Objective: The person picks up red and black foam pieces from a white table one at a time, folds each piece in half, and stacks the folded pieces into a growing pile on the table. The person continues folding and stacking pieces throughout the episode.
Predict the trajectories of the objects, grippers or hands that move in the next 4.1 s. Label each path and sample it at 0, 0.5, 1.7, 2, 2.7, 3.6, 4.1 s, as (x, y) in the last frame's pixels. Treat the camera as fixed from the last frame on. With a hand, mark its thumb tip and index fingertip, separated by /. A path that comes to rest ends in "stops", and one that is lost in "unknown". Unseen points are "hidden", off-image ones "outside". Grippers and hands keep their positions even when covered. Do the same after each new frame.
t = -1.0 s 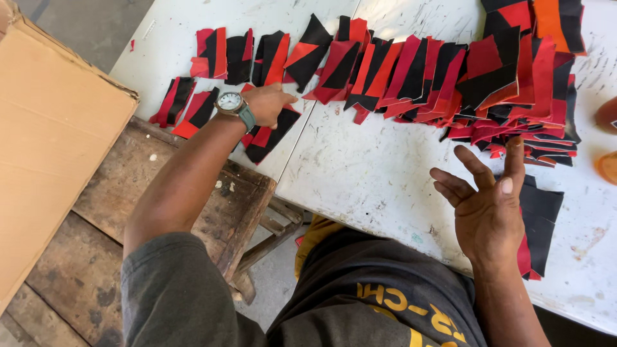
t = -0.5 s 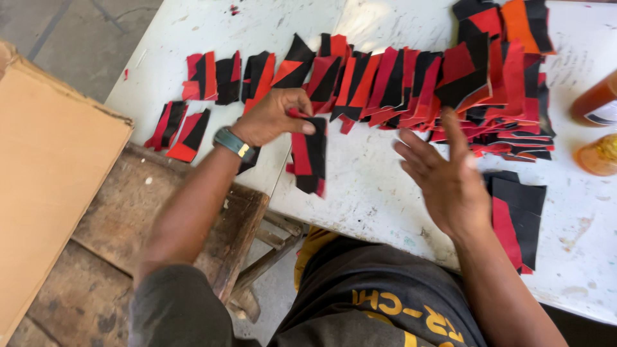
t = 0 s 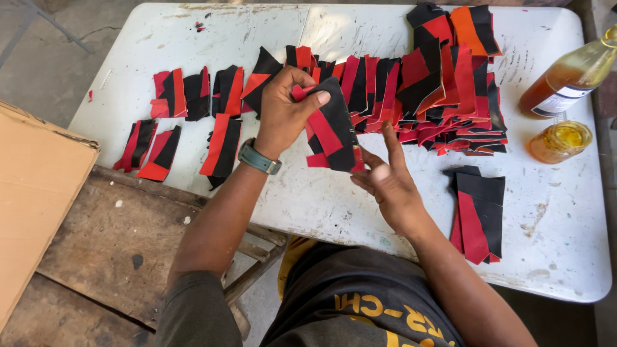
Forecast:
black and crimson foam piece: (331, 127) (350, 127) (412, 73) (412, 73) (412, 73) (412, 73) hidden
black foam piece with orange-red stripe: (221, 149) (221, 149) (221, 149) (221, 149) (255, 143) (337, 91) (402, 69)
left hand: (326, 93)/(312, 84) (332, 96)/(320, 81) (289, 68)/(283, 54) (201, 130)/(191, 130) (266, 132)/(261, 103) (341, 77)/(325, 60) (415, 59)/(382, 27)
right hand: (370, 171)/(392, 119) (371, 166)/(427, 116) (404, 186)/(435, 140) (395, 185)/(421, 135) (413, 148)/(383, 98) (421, 186)/(396, 145) (463, 185)/(435, 145)

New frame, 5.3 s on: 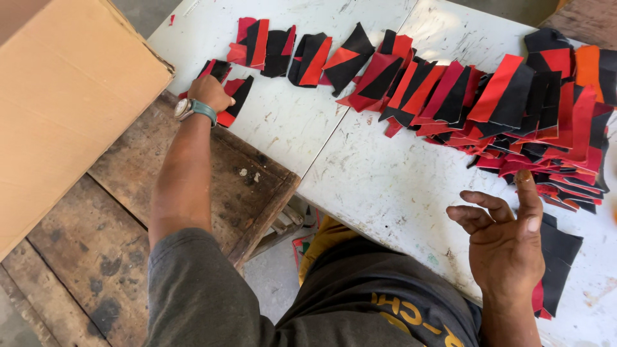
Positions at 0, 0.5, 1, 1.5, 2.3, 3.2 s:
black foam piece with pink and red patches: (233, 100) (245, 101) (246, 105) (251, 107) (279, 117) (429, 179)
left hand: (240, 102)/(220, 92) (252, 101)/(224, 77) (257, 104)/(228, 83) (261, 107)/(231, 87) (287, 118)/(271, 86) (420, 175)/(432, 134)
right hand: (538, 218)/(520, 177) (536, 217)/(523, 174) (529, 214)/(516, 174) (530, 216)/(518, 176) (523, 212)/(512, 173) outside/(564, 126)

